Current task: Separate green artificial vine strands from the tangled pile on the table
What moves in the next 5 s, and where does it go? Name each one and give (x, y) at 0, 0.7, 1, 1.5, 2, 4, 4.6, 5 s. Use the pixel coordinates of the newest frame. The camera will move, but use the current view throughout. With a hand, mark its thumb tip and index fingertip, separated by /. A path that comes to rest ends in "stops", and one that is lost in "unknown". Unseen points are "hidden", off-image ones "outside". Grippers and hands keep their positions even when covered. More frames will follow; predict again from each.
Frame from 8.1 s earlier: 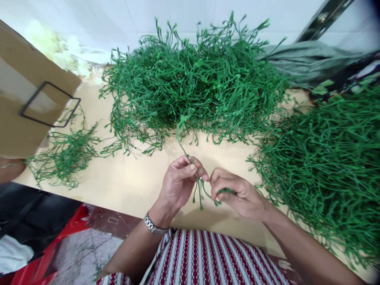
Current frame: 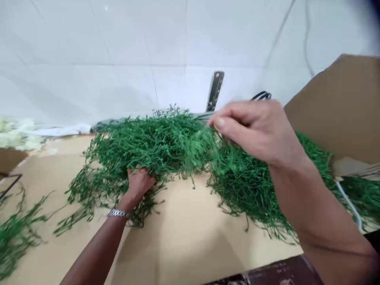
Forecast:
small tangled clump of green vine strands: (208, 150) (196, 235) (197, 237) (193, 235) (195, 241) (194, 220) (189, 232) (182, 242)
left hand: (152, 171)/(149, 174) (147, 205)/(148, 190) (177, 234)/(181, 219) (188, 227)/(188, 230) (200, 228)/(198, 227) (195, 208)/(191, 214) (191, 204)/(190, 201) (185, 217)/(182, 213)
right hand: (209, 126)/(208, 138) (212, 215)/(209, 217) (208, 224)/(204, 223) (207, 230)/(200, 209) (202, 231)/(197, 220) (211, 199)/(208, 203) (188, 215)/(182, 200) (186, 219)/(184, 220)

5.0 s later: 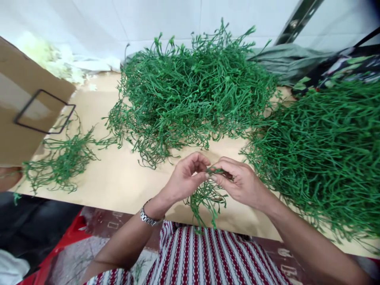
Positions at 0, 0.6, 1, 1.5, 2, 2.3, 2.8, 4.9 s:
small tangled clump of green vine strands: (205, 195) (208, 194) (211, 196) (208, 192) (215, 195) (214, 188) (224, 191) (230, 176)
left hand: (214, 174)/(210, 169) (209, 175)/(214, 179) (207, 179)/(211, 191) (220, 165)/(217, 165) (222, 163)/(214, 166) (220, 150)/(213, 152) (244, 160)/(241, 156) (235, 159)/(231, 164)
right hand: (213, 176)/(210, 177) (217, 178)/(218, 180) (232, 185)/(237, 193) (211, 176)/(212, 171) (218, 178)/(213, 182) (237, 179)/(235, 187) (225, 177)/(221, 178) (277, 166)/(267, 173)

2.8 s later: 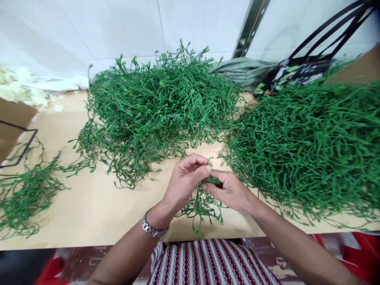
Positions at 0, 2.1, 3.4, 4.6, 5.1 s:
small tangled clump of green vine strands: (201, 203) (201, 187) (211, 188) (186, 216) (192, 215)
left hand: (213, 169)/(210, 165) (205, 169)/(203, 174) (203, 171)/(200, 163) (184, 181)/(181, 183) (186, 180)/(185, 182)
right hand: (202, 186)/(200, 188) (242, 170)/(235, 178) (210, 185)/(207, 175) (186, 194)/(186, 189) (192, 188)/(193, 192)

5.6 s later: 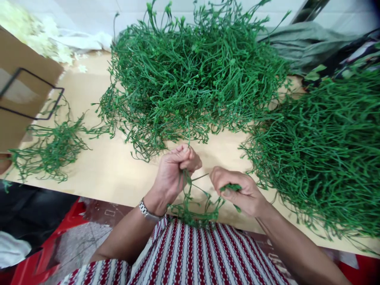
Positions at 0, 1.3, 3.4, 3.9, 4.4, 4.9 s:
small tangled clump of green vine strands: (196, 204) (215, 194) (217, 182) (214, 185) (205, 192) (228, 199)
left hand: (202, 154)/(195, 164) (225, 158)/(217, 164) (231, 134)/(233, 140) (216, 180)/(216, 170) (204, 171)/(207, 172) (214, 191)/(225, 193)
right hand: (221, 186)/(219, 193) (227, 171)/(231, 171) (259, 163)/(253, 152) (217, 164)/(221, 174) (217, 194)/(222, 199) (228, 192)/(237, 198)

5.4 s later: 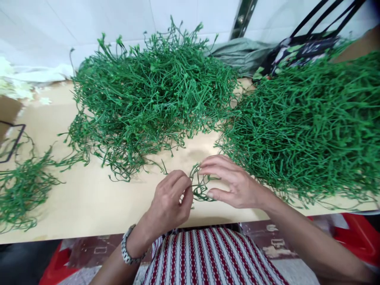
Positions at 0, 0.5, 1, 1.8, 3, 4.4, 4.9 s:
small tangled clump of green vine strands: (198, 185) (197, 191) (196, 196) (188, 183) (188, 187) (187, 203) (187, 184)
left hand: (189, 188)/(194, 194) (194, 187)/(196, 193) (185, 195)/(188, 205) (187, 179)/(187, 181) (186, 180)/(190, 179) (189, 180)/(184, 185) (178, 161)/(173, 164)
right hand: (208, 189)/(200, 176) (204, 184)/(199, 182) (203, 190)/(202, 194) (193, 185)/(188, 180) (191, 189)/(186, 183) (192, 199)/(202, 209) (230, 168)/(225, 179)

